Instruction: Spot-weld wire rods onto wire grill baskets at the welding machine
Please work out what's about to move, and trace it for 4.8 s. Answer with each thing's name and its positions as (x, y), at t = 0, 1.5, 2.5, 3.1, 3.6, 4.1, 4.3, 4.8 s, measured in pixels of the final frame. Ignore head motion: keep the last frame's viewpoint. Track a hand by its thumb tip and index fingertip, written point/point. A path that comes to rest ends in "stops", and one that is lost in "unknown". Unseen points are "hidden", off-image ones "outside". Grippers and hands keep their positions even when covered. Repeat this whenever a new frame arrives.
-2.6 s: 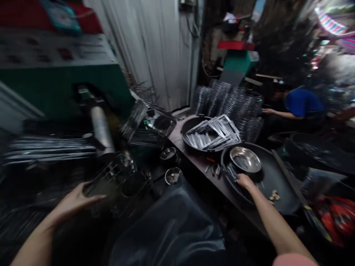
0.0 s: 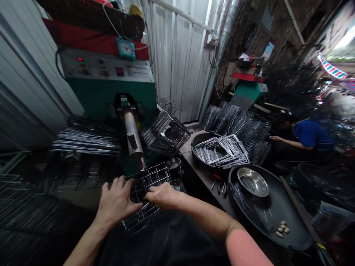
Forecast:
wire grill basket: (144, 197) (142, 183) hidden (138, 176) (136, 177) (135, 198) (135, 211) (112, 218)
bunch of short wire rods: (148, 197) (144, 177) (176, 206) (190, 199) (191, 193) (195, 198) (198, 199) (180, 205)
left hand: (138, 198)/(133, 181) (139, 179)/(132, 169) unknown
right hand: (150, 200)/(148, 199) (147, 179)/(142, 179) (177, 209)/(172, 206) (185, 196)/(186, 196) (187, 192)/(188, 190) (192, 194)/(192, 193) (194, 194)/(193, 193) (177, 209)/(173, 207)

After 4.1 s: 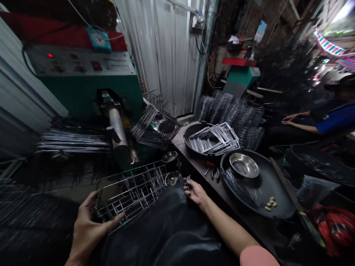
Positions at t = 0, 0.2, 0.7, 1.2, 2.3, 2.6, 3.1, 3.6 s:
wire grill basket: (127, 187) (126, 198) (105, 206) (105, 208) (111, 199) (113, 196) (113, 195) (118, 188)
bunch of short wire rods: (187, 184) (191, 185) (173, 191) (142, 182) (139, 186) (139, 183) (140, 179) (137, 170)
right hand: (185, 181)/(185, 180) (187, 181)/(186, 180) (171, 195)/(167, 194) (136, 186)/(135, 185) (135, 193)/(133, 190) (135, 189)/(134, 187) (134, 184)/(133, 183) (131, 175)/(131, 173)

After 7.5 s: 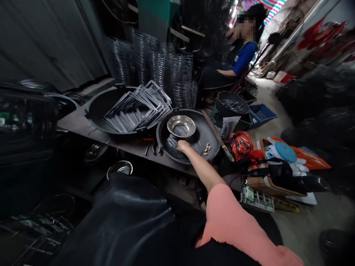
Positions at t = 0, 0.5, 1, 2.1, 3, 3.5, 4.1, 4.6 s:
bunch of short wire rods: hidden (182, 148) (137, 175) outside outside outside outside (93, 189)
right hand: (178, 151)/(178, 148) (182, 153)/(181, 149) (134, 174)/(130, 174) outside outside outside outside (85, 183)/(79, 183)

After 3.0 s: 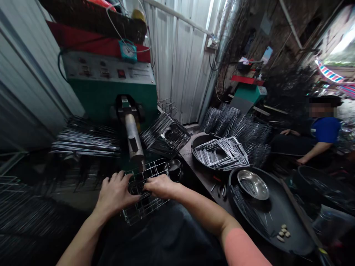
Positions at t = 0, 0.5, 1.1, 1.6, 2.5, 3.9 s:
wire grill basket: (143, 192) (142, 185) (140, 180) (140, 177) (126, 201) (117, 217)
bunch of short wire rods: (145, 188) (143, 181) (150, 167) (178, 198) (181, 203) (152, 198)
left hand: (136, 192)/(131, 175) (136, 184)/(132, 171) (135, 175)/(130, 166) (117, 178)/(101, 165) (123, 205)/(109, 182) (136, 205)/(140, 183)
right hand: (149, 192)/(145, 192) (148, 183)/(144, 184) (148, 170)/(147, 169) (178, 190)/(174, 188) (178, 203)/(176, 203) (146, 214)/(144, 201)

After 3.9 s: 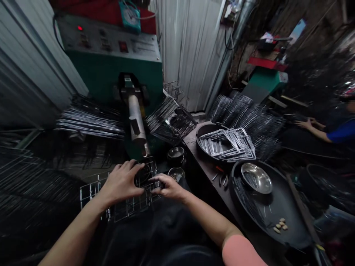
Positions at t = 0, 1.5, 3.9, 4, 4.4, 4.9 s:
wire grill basket: (121, 195) (119, 184) hidden hidden (144, 184) (143, 187)
bunch of short wire rods: (155, 181) (150, 167) (197, 197) (193, 196) (150, 185) (144, 189)
left hand: (139, 187)/(143, 166) (137, 171)/(139, 156) unknown
right hand: (148, 195)/(146, 183) (146, 173)/(143, 171) (196, 196)/(194, 195) (190, 198)/(187, 196) (155, 190)/(153, 192) (150, 190)/(147, 191)

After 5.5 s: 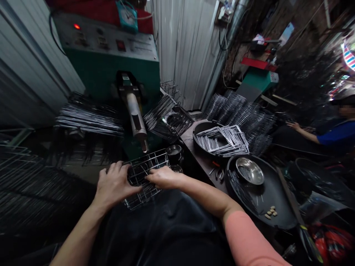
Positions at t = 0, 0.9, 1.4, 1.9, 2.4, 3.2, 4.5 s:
wire grill basket: (145, 179) (150, 182) (147, 176) (151, 175) (149, 171) (147, 162) (148, 166)
bunch of short wire rods: (148, 178) (151, 186) (151, 178) (150, 181) (149, 172) (147, 160) (155, 161)
left hand: (138, 184)/(130, 166) (143, 190)/(139, 170) (141, 182)/(139, 164) (142, 181)/(140, 163) (139, 174)/(139, 159) (139, 161)/(139, 149) (140, 164)/(136, 142)
right hand: (153, 184)/(149, 182) (154, 188)/(153, 189) (155, 180)/(151, 181) (153, 182)/(152, 183) (152, 175)/(151, 175) (149, 162)/(146, 162) (158, 162)/(155, 162)

